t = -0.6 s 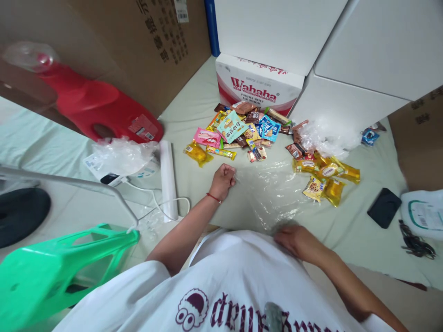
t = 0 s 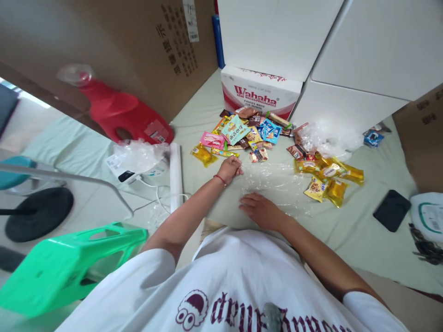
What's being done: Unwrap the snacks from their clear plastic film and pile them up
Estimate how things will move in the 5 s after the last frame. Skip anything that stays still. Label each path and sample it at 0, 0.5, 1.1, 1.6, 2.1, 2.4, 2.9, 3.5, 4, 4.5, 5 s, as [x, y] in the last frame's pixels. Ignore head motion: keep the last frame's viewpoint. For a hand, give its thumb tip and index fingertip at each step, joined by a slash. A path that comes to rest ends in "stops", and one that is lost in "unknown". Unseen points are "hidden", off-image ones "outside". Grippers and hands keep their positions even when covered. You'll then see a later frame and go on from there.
blue snack packets: [270, 131] [270, 131] [270, 131] [269, 129] [267, 131] [275, 177] [263, 188] [269, 189] [266, 186] [260, 189] [260, 187]
left hand: [245, 162]/[239, 162] [255, 174]/[260, 172] [259, 183]/[257, 167] [258, 182]/[256, 167] [258, 181]/[256, 167] [254, 178]/[257, 168] [250, 177]/[255, 168] [250, 177]/[256, 168] [252, 177]/[257, 168] [249, 174]/[253, 166] [242, 176]/[244, 176]
right hand: [247, 215]/[239, 210] [232, 213]/[227, 201] [276, 133]/[276, 144] [271, 125]/[273, 124] [265, 133]/[270, 126] [276, 174]/[274, 171] [269, 189]/[261, 177] [271, 183]/[275, 187] [267, 182]/[270, 185] [261, 189]/[256, 178] [280, 209]/[276, 210]

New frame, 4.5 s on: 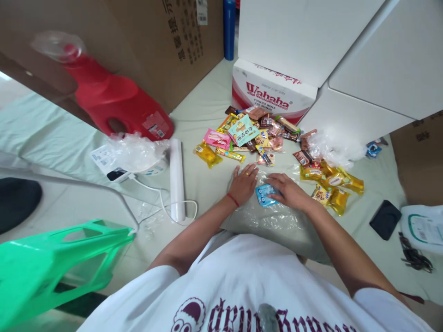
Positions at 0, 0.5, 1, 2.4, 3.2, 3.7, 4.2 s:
clear plastic film sheet: [270, 205] [270, 205] [255, 182] [266, 186] [260, 187] [264, 189] [271, 193]
blue snack packets: [267, 195] [266, 193] [266, 193] [268, 190] [260, 187] [263, 188] [266, 189]
left hand: [256, 178]/[260, 170] [248, 181]/[250, 180] [231, 173]/[230, 166] [262, 193]/[268, 188] [247, 175]/[239, 169] [267, 192]/[269, 193] [268, 192]/[260, 183]
right hand: [269, 195]/[264, 184] [289, 218]/[283, 218] [275, 184]/[281, 189] [275, 171]/[272, 171] [273, 204]/[258, 196] [277, 206]/[268, 202] [283, 195]/[283, 198]

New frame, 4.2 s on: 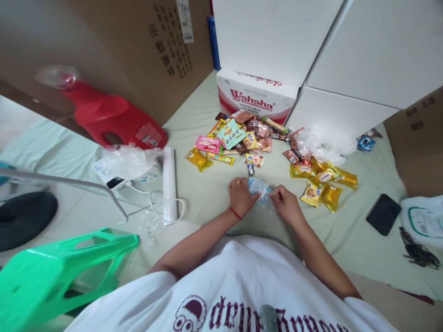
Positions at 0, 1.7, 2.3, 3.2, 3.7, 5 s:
blue snack packets: [259, 190] [375, 140] stops
clear plastic film sheet: hidden hidden [307, 153] [258, 199] [261, 189] [258, 194]
left hand: [258, 192]/[250, 183] [226, 206]/[231, 200] [232, 200]/[234, 202] [258, 197]/[256, 199] [248, 192]/[245, 194] [246, 186]/[243, 189]

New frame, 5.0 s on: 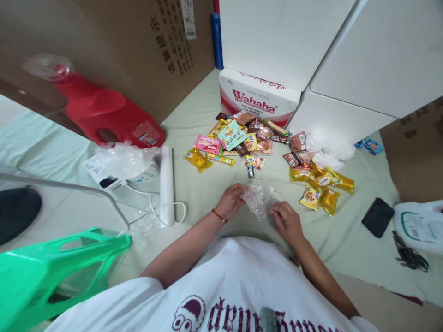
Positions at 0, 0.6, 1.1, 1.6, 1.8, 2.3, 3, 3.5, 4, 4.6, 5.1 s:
clear plastic film sheet: [259, 197] [249, 206] [257, 196] [249, 196] [244, 201] [239, 195] [245, 199] [263, 197] [256, 202] [263, 204] [253, 208]
left hand: [248, 189]/[244, 192] [250, 187]/[244, 192] [233, 172]/[234, 180] [226, 177]/[229, 183] [221, 170]/[223, 180] [214, 171]/[215, 176] [227, 175]/[226, 186] [232, 177]/[235, 183] [230, 179]/[232, 183] [255, 196]/[256, 191] [252, 200]/[255, 187]
right hand: [275, 211]/[271, 210] [260, 198]/[255, 200] [294, 221]/[288, 220] [271, 189]/[272, 191] [286, 184]/[288, 193] [258, 195]/[261, 195] [268, 197]/[271, 198] [305, 189]/[307, 191] [275, 229]/[269, 227] [279, 203]/[281, 197] [308, 198]/[314, 200]

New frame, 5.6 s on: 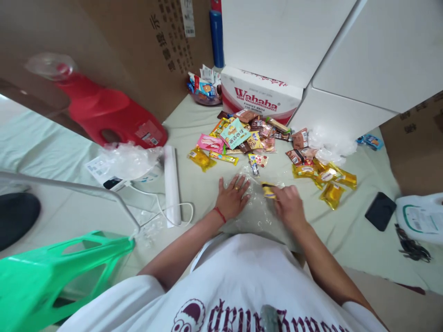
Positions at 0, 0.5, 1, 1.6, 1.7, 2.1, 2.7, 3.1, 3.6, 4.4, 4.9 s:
clear plastic film sheet: [258, 205] [258, 205] [258, 205] [258, 205] [258, 205] [258, 205] [258, 205] [259, 198] [254, 183] [258, 185] [258, 183]
small yellow snack packet: [269, 191] [260, 199] [260, 204] [260, 204] [260, 204] [260, 204] [260, 204] [260, 204] [260, 204] hidden hidden
small red and white snack packet: [260, 160] [260, 160] [260, 160] [261, 197] [261, 197] [264, 197] [256, 191] [256, 191] [256, 191] [256, 188] [253, 188]
left hand: [248, 195]/[251, 182] [243, 191]/[248, 179] [240, 190]/[244, 179] [241, 191]/[244, 179] [241, 191]/[243, 178] [241, 191]/[244, 178] [233, 195]/[237, 180] [227, 233]/[232, 228] [227, 177]/[225, 180] [250, 194]/[255, 189] [249, 195]/[252, 193]
right hand: [277, 197]/[272, 189] [263, 202]/[260, 193] [263, 161]/[264, 155] [262, 211]/[259, 195] [261, 209]/[259, 189] [264, 205]/[262, 192] [264, 205]/[261, 190] [283, 225]/[279, 227] [279, 180]/[279, 182] [254, 167]/[254, 168] [258, 197]/[254, 197]

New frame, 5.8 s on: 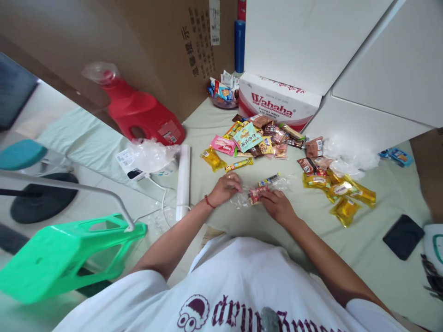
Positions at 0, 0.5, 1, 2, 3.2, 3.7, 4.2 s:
clear plastic film sheet: [258, 194] [256, 194] [259, 193] [269, 202] [412, 193] [394, 153] [386, 153]
small yellow snack packet: hidden hidden hidden hidden [415, 193] [395, 153] [387, 153]
left hand: [242, 188]/[243, 193] [225, 184]/[224, 184] [250, 193]/[244, 197] [260, 196]/[249, 187] [236, 207]/[242, 203] stops
right hand: [264, 202]/[256, 200] [263, 207]/[257, 202] [262, 206]/[258, 203] [289, 201]/[287, 199] [422, 188]/[419, 188] [395, 145]/[400, 145] [369, 173]/[365, 169]

